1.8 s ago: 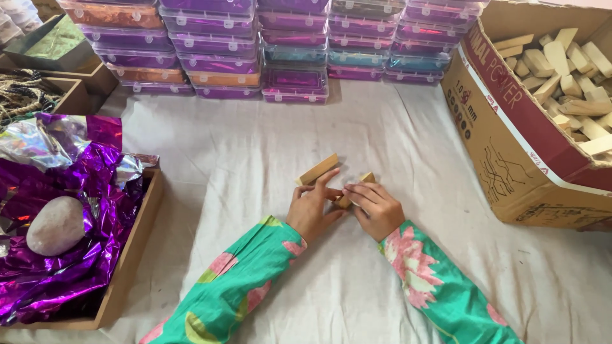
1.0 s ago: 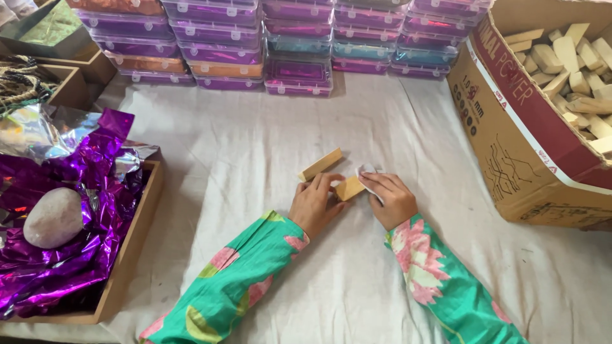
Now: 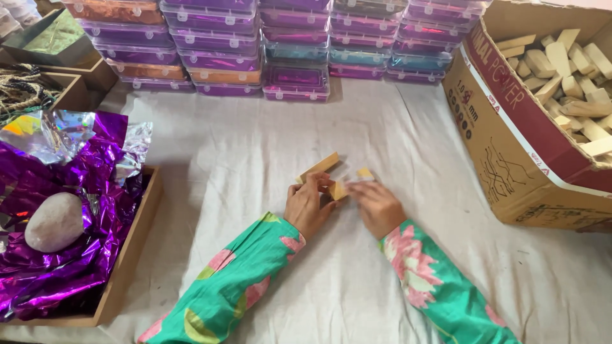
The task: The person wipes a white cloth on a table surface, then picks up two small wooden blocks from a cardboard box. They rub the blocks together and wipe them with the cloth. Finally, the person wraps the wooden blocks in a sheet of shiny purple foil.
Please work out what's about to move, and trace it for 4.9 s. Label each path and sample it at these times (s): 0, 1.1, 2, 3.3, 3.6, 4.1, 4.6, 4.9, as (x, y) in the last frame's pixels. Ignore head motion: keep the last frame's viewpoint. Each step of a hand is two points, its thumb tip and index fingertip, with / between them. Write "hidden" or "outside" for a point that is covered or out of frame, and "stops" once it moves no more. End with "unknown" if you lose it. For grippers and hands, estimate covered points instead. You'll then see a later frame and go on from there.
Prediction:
small white cloth: (348, 179) (341, 186) (342, 186) (360, 175) (342, 185) (346, 180) (339, 186) (359, 176)
right hand: (365, 204)/(349, 189) (357, 205)/(341, 193) (357, 207)/(341, 195) (374, 198)/(355, 178) (356, 204)/(338, 190) (361, 202)/(342, 187) (356, 209)/(339, 194) (370, 199)/(353, 180)

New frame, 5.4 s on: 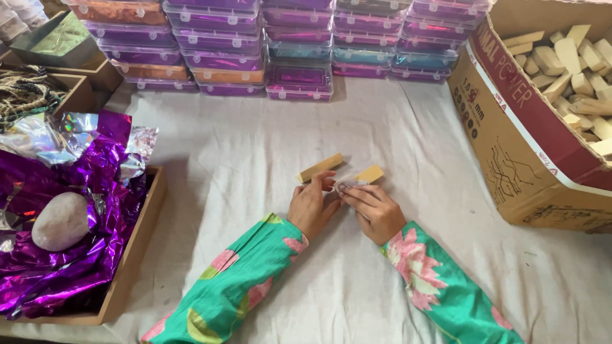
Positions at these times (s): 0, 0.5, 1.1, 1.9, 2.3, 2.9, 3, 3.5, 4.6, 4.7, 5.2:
small wooden block: (360, 181) (360, 193) (366, 191) (395, 171) stops
small wooden block: (320, 168) (320, 168) (320, 168) (338, 178) (345, 187) (352, 193) stops
small white cloth: (344, 184) (369, 177) (351, 189) (370, 181) (366, 181) (348, 184) (345, 185) (357, 175) (366, 172) (359, 180) (359, 179)
left hand: (340, 203)/(333, 174) (347, 210)/(339, 178) (342, 201)/(341, 181) (326, 193)/(328, 182) (339, 204)/(333, 183) (346, 218)/(341, 186) (344, 215)/(339, 187) (343, 204)/(335, 187) (335, 208)/(338, 187) stops
right hand: (361, 205)/(342, 192) (380, 197)/(365, 177) (364, 211)/(352, 190) (375, 192)/(366, 178) (372, 191)/(365, 175) (362, 204)/(347, 189) (362, 204)/(347, 190) (371, 195)/(356, 180) (378, 194)/(364, 178) (372, 200)/(357, 187) (372, 198)/(358, 184)

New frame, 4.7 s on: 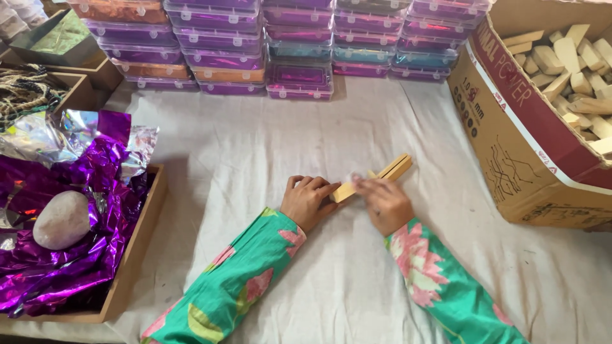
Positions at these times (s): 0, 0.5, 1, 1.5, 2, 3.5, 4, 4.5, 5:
small white cloth: (359, 178) (359, 176) (357, 177) (356, 179) (358, 179) (341, 188) (366, 173) (362, 176) (354, 180)
right hand: (372, 198)/(357, 184) (371, 196)/(358, 182) (371, 197)/(356, 182) (370, 196)/(355, 184) (370, 198)/(355, 185) (361, 205)/(345, 193) (379, 194)/(363, 178) (375, 197)/(358, 180) (369, 198)/(353, 185)

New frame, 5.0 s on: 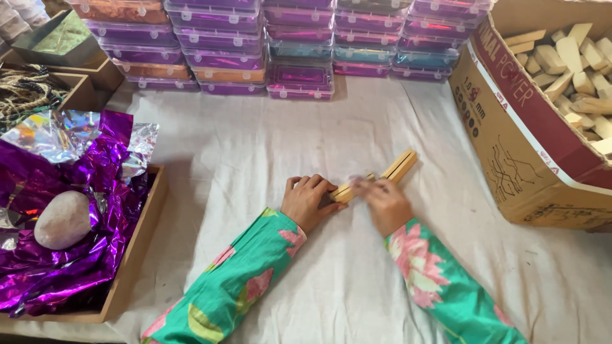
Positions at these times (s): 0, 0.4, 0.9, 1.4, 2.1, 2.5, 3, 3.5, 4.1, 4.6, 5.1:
small white cloth: (356, 181) (364, 173) (369, 172) (367, 171) (341, 190) (366, 175) (357, 180) (354, 180) (335, 195) stops
left hand: (343, 207)/(332, 190) (345, 208)/(333, 192) (344, 207)/(333, 191) (343, 206)/(332, 190) (342, 207)/(331, 192) (343, 208)/(332, 192) (342, 205)/(333, 191) (336, 198)/(330, 187) (334, 204)/(328, 172) stops
right hand: (370, 198)/(354, 185) (378, 194)/(363, 178) (383, 194)/(367, 177) (381, 193)/(366, 176) (358, 208)/(341, 195) (378, 198)/(363, 177) (368, 201)/(353, 184) (369, 200)/(352, 181) (357, 210)/(339, 194) stops

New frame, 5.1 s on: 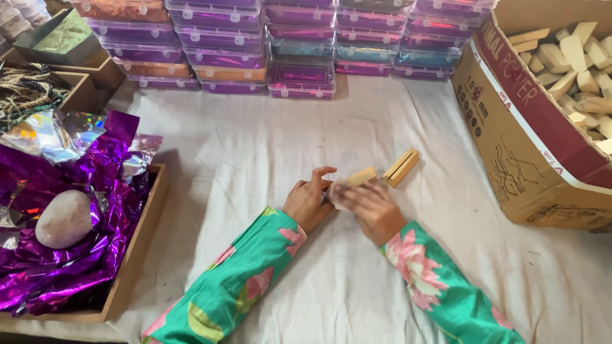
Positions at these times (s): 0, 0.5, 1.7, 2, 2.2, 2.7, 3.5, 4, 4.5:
small white cloth: (338, 193) (337, 192) (362, 180) (342, 193) (357, 183) (354, 188) (353, 190) (355, 187) (367, 184)
left hand: (334, 204)/(331, 169) (338, 207)/(335, 174) (341, 200)/(333, 171) (337, 201)/(334, 172) (339, 201)/(333, 172) (336, 202)/(335, 174) (338, 203)/(335, 174) (338, 203)/(335, 175) (339, 203)/(340, 179)
right hand: (358, 207)/(340, 194) (357, 209)/(342, 198) (373, 192)/(359, 176) (358, 205)/(344, 194) (369, 195)/(353, 182) (365, 200)/(350, 187) (366, 203)/(353, 190) (366, 200)/(353, 188) (378, 193)/(365, 179)

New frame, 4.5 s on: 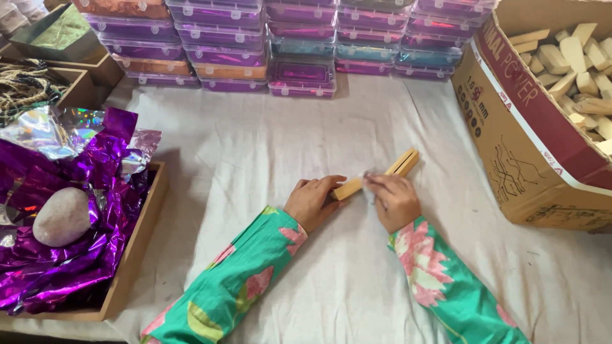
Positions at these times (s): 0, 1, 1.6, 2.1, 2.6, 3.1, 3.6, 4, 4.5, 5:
small white cloth: (369, 184) (365, 188) (368, 187) (367, 188) (365, 188) (364, 188) (362, 189) (354, 191) stops
left hand: (341, 203)/(342, 179) (341, 206)/(339, 184) (334, 202)/(336, 173) (334, 200)/(333, 173) (332, 199)/(332, 173) (331, 200)/(332, 172) (332, 200)/(332, 171) (332, 201)/(333, 171) (331, 200)/(323, 162) (331, 200)/(328, 166)
right hand: (380, 193)/(367, 179) (376, 195)/(363, 180) (377, 195)/(365, 180) (379, 196)/(365, 181) (377, 196)/(362, 180) (377, 197)/(361, 179) (376, 196)/(363, 176) (368, 206)/(355, 181) (371, 200)/(356, 181) (371, 204)/(353, 187)

